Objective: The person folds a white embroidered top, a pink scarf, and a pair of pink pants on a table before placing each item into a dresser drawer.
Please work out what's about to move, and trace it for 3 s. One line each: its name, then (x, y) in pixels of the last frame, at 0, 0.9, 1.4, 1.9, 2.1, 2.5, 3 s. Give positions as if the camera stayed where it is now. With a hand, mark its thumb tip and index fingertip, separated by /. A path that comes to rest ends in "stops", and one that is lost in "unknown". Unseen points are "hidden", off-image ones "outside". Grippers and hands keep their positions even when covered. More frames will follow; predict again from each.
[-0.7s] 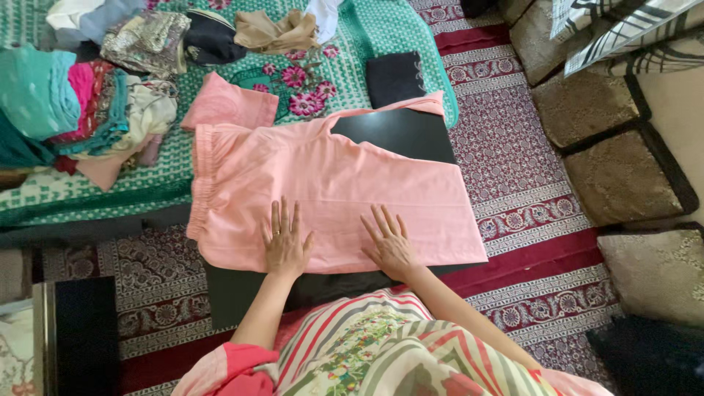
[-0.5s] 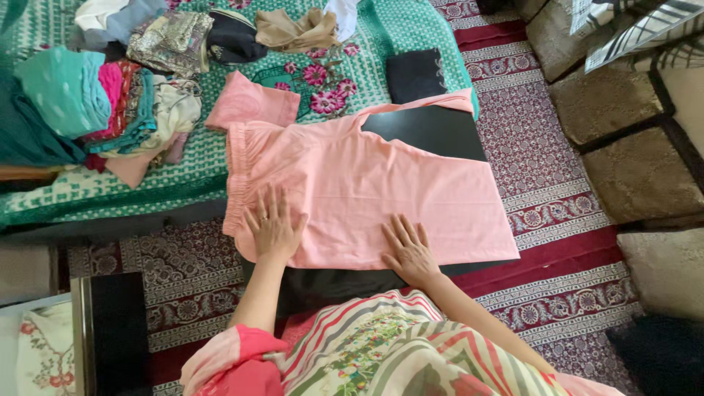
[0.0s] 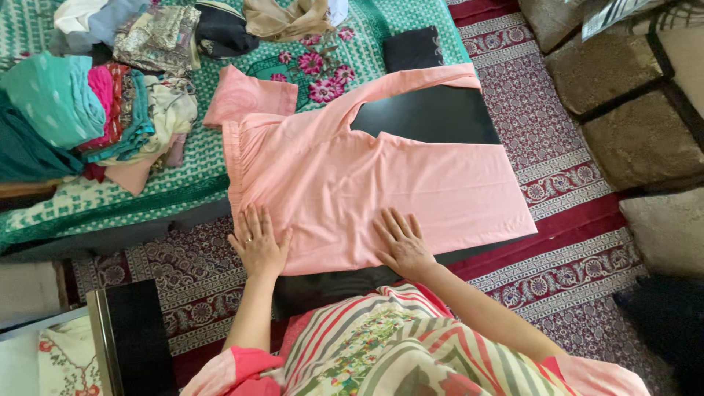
pink pants: (350, 172) (375, 196) (374, 206) (380, 203) (398, 204) (407, 205) (394, 211)
left hand: (291, 231)/(263, 206) (343, 253)/(314, 232) (343, 264)/(313, 243) (374, 207)/(360, 183) (393, 181)/(380, 162) (395, 185)/(390, 178) (400, 211)/(395, 219)
right hand: (378, 253)/(377, 219) (484, 216)/(495, 187) (488, 226)/(498, 197) (492, 177)/(499, 159) (472, 183)/(471, 165) (454, 150)/(444, 151) (465, 76)/(458, 79)

